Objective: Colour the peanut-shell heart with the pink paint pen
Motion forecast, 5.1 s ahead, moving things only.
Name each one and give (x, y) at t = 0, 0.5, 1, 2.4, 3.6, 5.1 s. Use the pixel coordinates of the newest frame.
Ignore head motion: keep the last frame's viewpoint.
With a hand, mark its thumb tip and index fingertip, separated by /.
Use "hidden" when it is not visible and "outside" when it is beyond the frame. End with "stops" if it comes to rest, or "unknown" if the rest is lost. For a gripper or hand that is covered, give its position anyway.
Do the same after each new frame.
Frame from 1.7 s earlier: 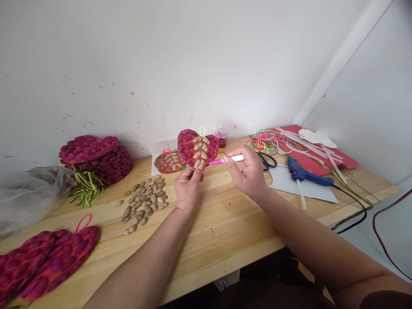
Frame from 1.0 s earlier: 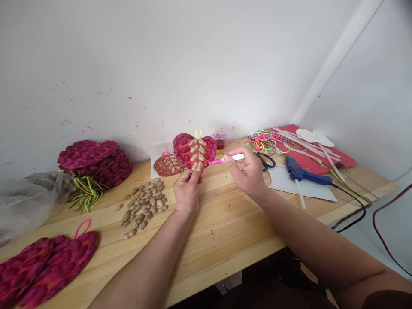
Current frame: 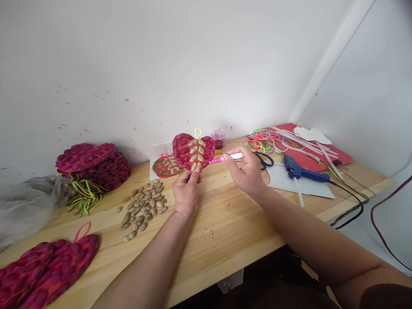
pink and white paint pen: (225, 158) (221, 163) (223, 162) (219, 166) (233, 156) (235, 151)
right hand: (225, 155)/(228, 157) (220, 161)/(222, 163) (221, 161)/(222, 164) (219, 165)/(220, 166) (233, 155)/(234, 154) (239, 145)/(240, 148)

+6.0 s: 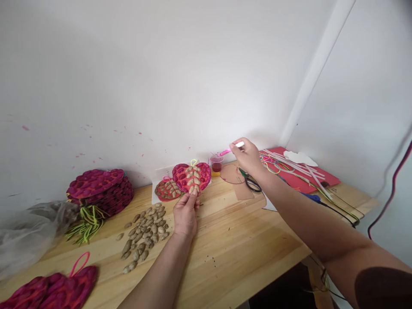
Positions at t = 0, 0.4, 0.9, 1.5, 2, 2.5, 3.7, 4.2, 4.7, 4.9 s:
pink peanut-shell heart with yellow loop: (192, 178) (193, 179) (193, 177) (194, 177) (195, 178) (196, 178) (196, 176) (197, 176) (202, 179) (203, 177)
pink and white paint pen: (231, 149) (219, 151) (219, 153) (221, 149) (222, 153) (219, 152) (226, 155) (231, 166) stops
right hand: (229, 145)/(230, 148) (216, 151)/(218, 152) (215, 155)/(217, 154) (220, 146)/(222, 147) (220, 151)/(221, 152) (217, 152)/(218, 153) (226, 149)/(233, 154) (229, 160)/(237, 164) (231, 161)/(234, 164) (229, 162)/(233, 164)

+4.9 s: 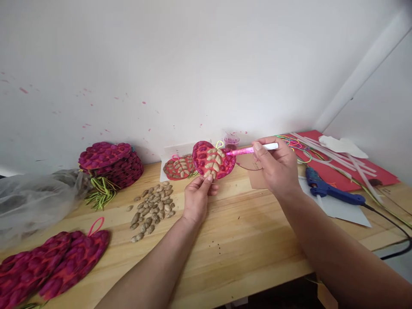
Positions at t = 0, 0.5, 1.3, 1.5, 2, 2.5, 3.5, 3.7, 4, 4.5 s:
pink and white paint pen: (252, 149) (254, 150) (250, 153) (251, 152) (255, 148) (255, 147) (245, 157) (243, 157) (242, 158) (241, 160)
right hand: (251, 144)/(255, 147) (255, 143)/(256, 147) (252, 146)/(254, 151) (252, 146)/(255, 150) (257, 142)/(259, 146) (257, 143)/(259, 147) (244, 158)/(243, 156) (243, 158)/(243, 157) (242, 159)/(240, 159) (241, 161)/(237, 162)

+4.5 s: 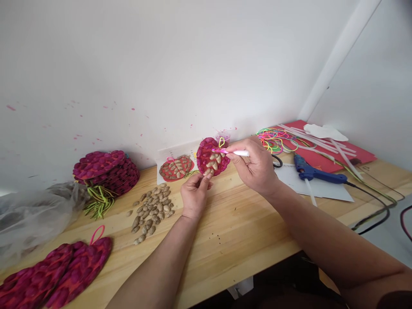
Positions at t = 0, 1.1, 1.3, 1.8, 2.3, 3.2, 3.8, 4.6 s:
right hand: (230, 153)/(226, 154) (227, 156)/(224, 157) (226, 158)/(223, 158) (225, 159)/(223, 159) (226, 157)/(224, 159) (223, 160)/(222, 161) (226, 158)/(223, 160) (224, 161)/(222, 163)

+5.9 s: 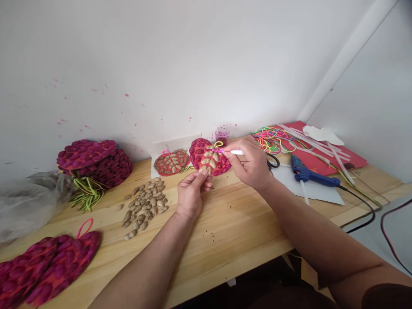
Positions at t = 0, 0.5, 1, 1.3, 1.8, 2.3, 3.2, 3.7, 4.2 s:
pink peanut-shell heart with yellow loop: (210, 158) (212, 156) (211, 157) (211, 156) (211, 155) (210, 154) (201, 153) (195, 152) (196, 153)
pink and white paint pen: (227, 151) (232, 150) (228, 151) (230, 148) (229, 149) (235, 144) (243, 137) (228, 123) (224, 126)
left hand: (211, 170)/(208, 175) (212, 170)/(208, 175) (212, 170)/(209, 174) (211, 170)/(208, 174) (210, 169)/(207, 175) (209, 169)/(206, 175) (200, 168)/(200, 176) (197, 165)/(195, 173) (199, 166)/(196, 173)
right hand: (229, 152)/(226, 153) (231, 150)/(228, 151) (229, 152)/(225, 152) (230, 150)/(228, 150) (230, 151)/(227, 151) (234, 146)/(232, 146) (244, 134)/(243, 135) (226, 122)/(227, 124) (220, 128)/(224, 128)

